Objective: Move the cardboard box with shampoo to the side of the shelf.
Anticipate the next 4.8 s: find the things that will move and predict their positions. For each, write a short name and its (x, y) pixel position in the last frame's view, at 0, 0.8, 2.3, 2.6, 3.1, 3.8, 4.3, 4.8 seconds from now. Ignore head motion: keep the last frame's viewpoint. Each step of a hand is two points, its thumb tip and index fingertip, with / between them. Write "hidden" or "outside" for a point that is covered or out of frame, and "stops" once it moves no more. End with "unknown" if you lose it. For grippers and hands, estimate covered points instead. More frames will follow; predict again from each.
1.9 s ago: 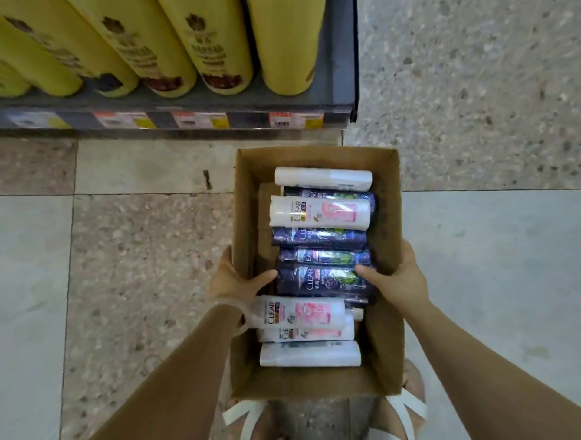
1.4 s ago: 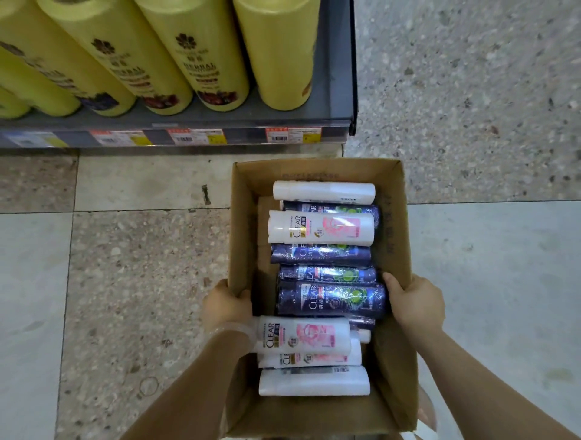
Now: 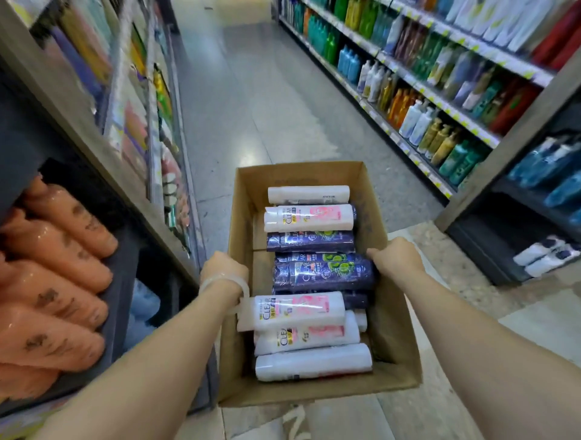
cardboard box: (313, 286) (266, 71) outside outside outside (192, 49) (195, 58) (192, 51)
left hand: (232, 271)/(234, 273) (223, 62)/(219, 67) outside outside outside (179, 48)/(179, 49) (182, 58)/(180, 60) (182, 36)/(178, 41)
right hand: (367, 247)/(385, 251) (293, 59)/(300, 63) outside outside outside (202, 46)/(205, 48) (205, 55)/(208, 58) (194, 31)/(199, 34)

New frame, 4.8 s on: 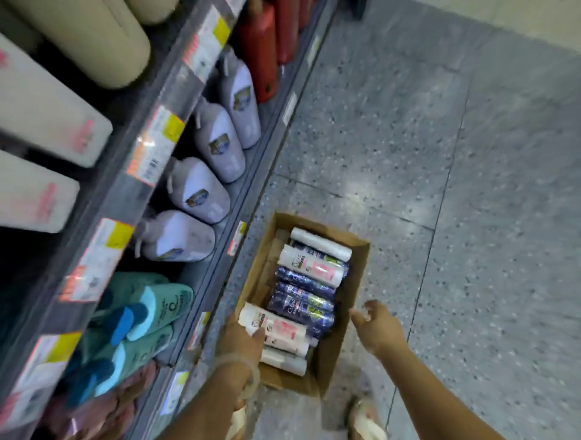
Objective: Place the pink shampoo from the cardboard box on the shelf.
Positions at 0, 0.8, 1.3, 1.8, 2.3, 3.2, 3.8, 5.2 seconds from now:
white and pink shampoo bottle: (274, 327) (264, 319) (267, 320) (255, 316) hidden hidden hidden hidden
white and pink shampoo bottle: (310, 266) (309, 252) (320, 244) (296, 239) outside hidden hidden hidden
left hand: (262, 326)/(238, 315) (285, 313)/(256, 334) (287, 314)/(270, 334) (285, 307)/(260, 318) unknown
right hand: (351, 306)/(366, 302) (304, 284)/(308, 250) (311, 278)/(311, 251) (296, 283)/(291, 251) unknown

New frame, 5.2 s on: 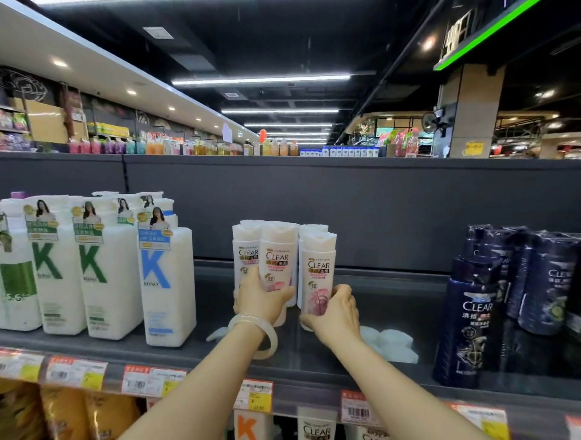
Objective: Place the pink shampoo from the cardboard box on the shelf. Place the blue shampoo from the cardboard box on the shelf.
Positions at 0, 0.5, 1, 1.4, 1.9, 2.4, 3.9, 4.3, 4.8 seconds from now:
left hand: (294, 289)/(274, 274) (294, 296)/(273, 284) (295, 304)/(275, 294) (295, 302)/(273, 291) (288, 306)/(263, 286) (196, 425)/(176, 397) outside outside outside
right hand: (300, 314)/(331, 291) (302, 307)/(326, 289) (298, 304)/(323, 286) (297, 302)/(323, 286) (303, 306)/(337, 283) (230, 399)/(252, 358) outside outside outside

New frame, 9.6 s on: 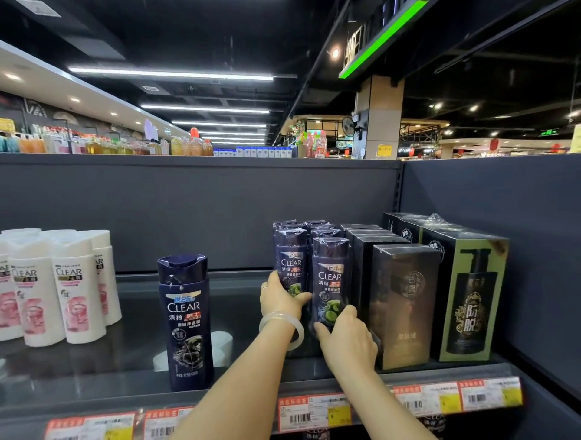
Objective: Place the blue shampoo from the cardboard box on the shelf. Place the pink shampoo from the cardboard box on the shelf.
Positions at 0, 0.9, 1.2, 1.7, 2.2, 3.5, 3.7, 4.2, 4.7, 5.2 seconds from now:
left hand: (309, 290)/(287, 275) (305, 300)/(285, 285) (305, 307)/(280, 284) (298, 336)/(282, 303) outside outside outside outside outside outside
right hand: (318, 316)/(339, 311) (320, 316)/(340, 309) (320, 316)/(340, 309) (330, 315)/(355, 302) outside/(187, 425) outside outside outside outside outside

